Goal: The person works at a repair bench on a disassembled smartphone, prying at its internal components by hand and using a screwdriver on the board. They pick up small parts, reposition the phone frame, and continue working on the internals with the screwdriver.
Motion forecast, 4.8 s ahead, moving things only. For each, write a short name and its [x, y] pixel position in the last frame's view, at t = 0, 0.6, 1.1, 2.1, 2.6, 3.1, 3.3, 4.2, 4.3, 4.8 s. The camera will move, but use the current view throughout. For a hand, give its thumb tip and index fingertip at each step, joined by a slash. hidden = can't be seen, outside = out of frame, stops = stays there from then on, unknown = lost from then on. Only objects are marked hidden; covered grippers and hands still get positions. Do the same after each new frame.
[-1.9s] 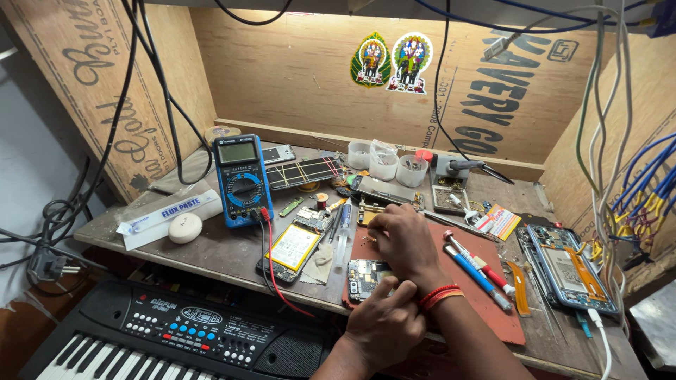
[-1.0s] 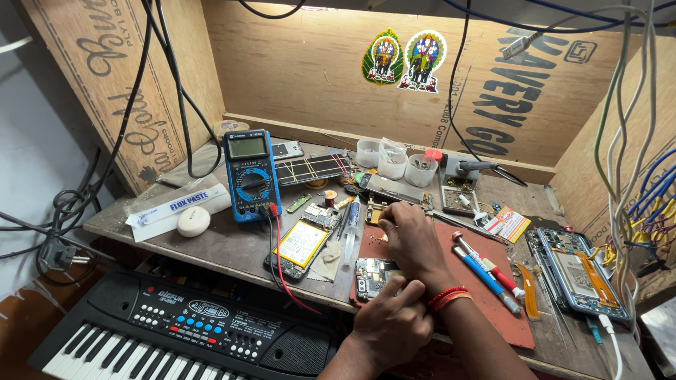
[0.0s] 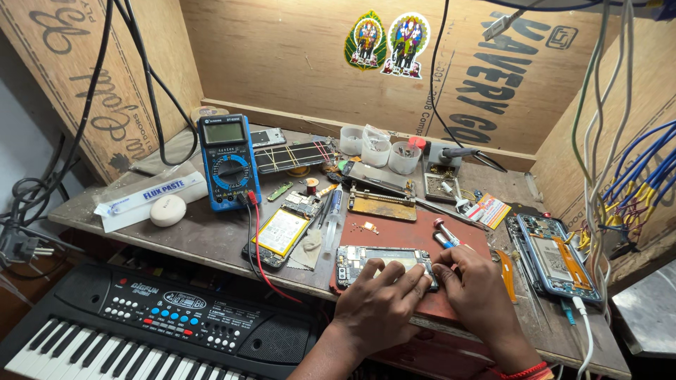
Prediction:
red-handled screwdriver: [465, 246] [465, 246] [465, 246] [465, 246] [465, 246] [465, 246] [465, 246] [465, 246] [465, 246] [499, 271]
right hand: [437, 266]/[440, 263] [437, 267]/[441, 266] [433, 270]/[439, 267] [438, 273]/[440, 268] [441, 277]/[439, 273] [444, 275]/[443, 270] [441, 276]/[439, 272] [499, 260]/[500, 254] [504, 268]/[505, 262] [485, 276]/[492, 270]

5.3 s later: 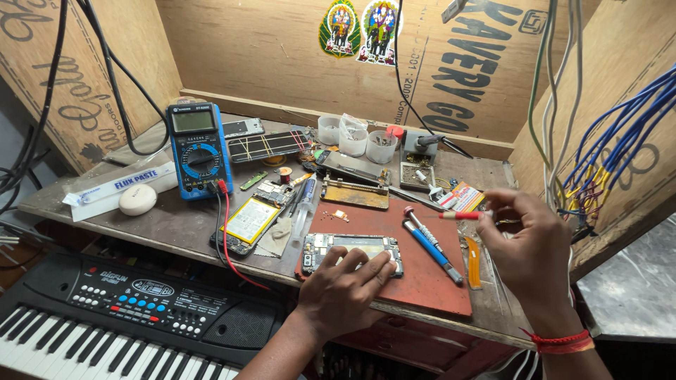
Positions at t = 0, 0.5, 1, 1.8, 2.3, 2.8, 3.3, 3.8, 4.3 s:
red-handled screwdriver: [461, 215] [442, 239] [435, 241] [486, 237] [395, 236] [389, 240] [385, 241] [370, 247] [364, 247]
right hand: [483, 214]/[486, 197] [449, 219]/[451, 200] [440, 241]/[454, 206] [495, 218]/[552, 200] [427, 223]/[450, 192] [416, 231]/[440, 199] [416, 231]/[440, 199] [417, 237]/[429, 203] [413, 238]/[424, 205]

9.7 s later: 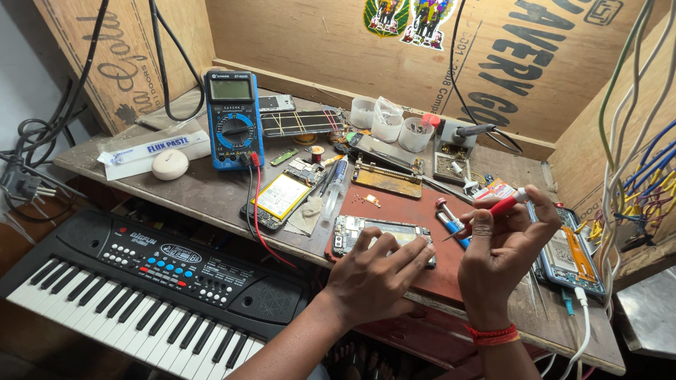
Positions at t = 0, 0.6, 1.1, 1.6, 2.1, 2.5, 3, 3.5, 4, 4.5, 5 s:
left hand: [412, 300]/[427, 247] [363, 191]/[361, 191] [371, 196]/[367, 196] [373, 192]/[367, 195] [366, 195]/[365, 201] [367, 195]/[369, 198] [379, 190]/[375, 189] [431, 236]/[429, 227] [430, 238]/[426, 237] [422, 239]/[424, 241] [420, 240]/[414, 226]
right hand: [481, 209]/[526, 188] [476, 211]/[520, 189] [472, 210]/[516, 190] [472, 212]/[514, 189] [471, 212]/[514, 190] [472, 212]/[514, 191] [472, 213]/[516, 192] [478, 210]/[522, 194] [475, 212]/[522, 192] [475, 213]/[521, 193] [468, 210]/[513, 191]

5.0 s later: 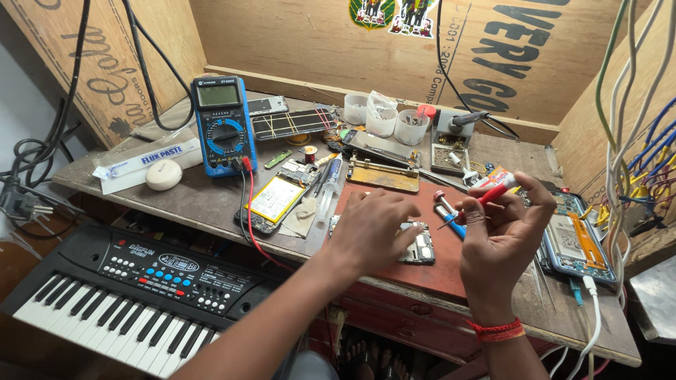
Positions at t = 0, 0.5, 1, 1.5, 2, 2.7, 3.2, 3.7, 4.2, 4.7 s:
red-handled screwdriver: [487, 197] [467, 198] [468, 197] [467, 197] [453, 197] [456, 195] [451, 197] [455, 201] [458, 199] [460, 197]
left hand: [422, 233]/[415, 219] [422, 261]/[414, 246] stops
right hand: [468, 199]/[513, 177] [454, 203]/[487, 176] [452, 204]/[485, 176] [451, 204]/[483, 175] [453, 205]/[467, 172] [451, 207]/[468, 176] [449, 208]/[462, 179] [445, 209]/[469, 181] [442, 204]/[473, 176] [445, 202]/[473, 175]

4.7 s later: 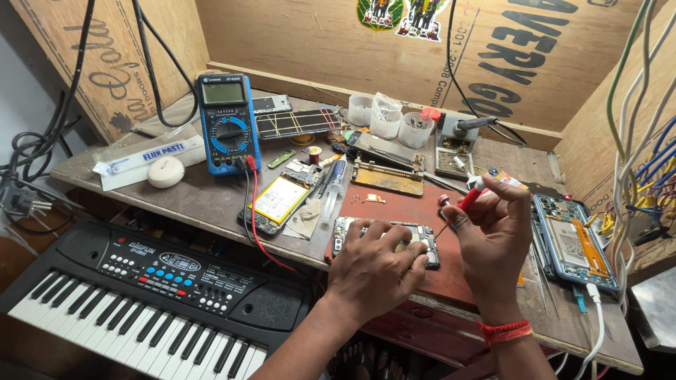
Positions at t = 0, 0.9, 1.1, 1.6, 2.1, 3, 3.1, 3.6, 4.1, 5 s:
red-handled screwdriver: [466, 202] [463, 201] [463, 199] [464, 201] [490, 200] stops
left hand: [423, 261]/[421, 250] [423, 261]/[420, 250] [424, 261]/[421, 249] [424, 261]/[421, 248] [425, 263]/[421, 248] [367, 195]/[362, 195] [369, 196]/[364, 195] [367, 193]/[363, 191] [378, 193]/[370, 188] [397, 194]/[389, 195]
right hand: [450, 207]/[479, 180] [453, 206]/[477, 180] [451, 208]/[478, 181] [461, 209]/[478, 181] [476, 203]/[521, 176] [471, 204]/[517, 179] stops

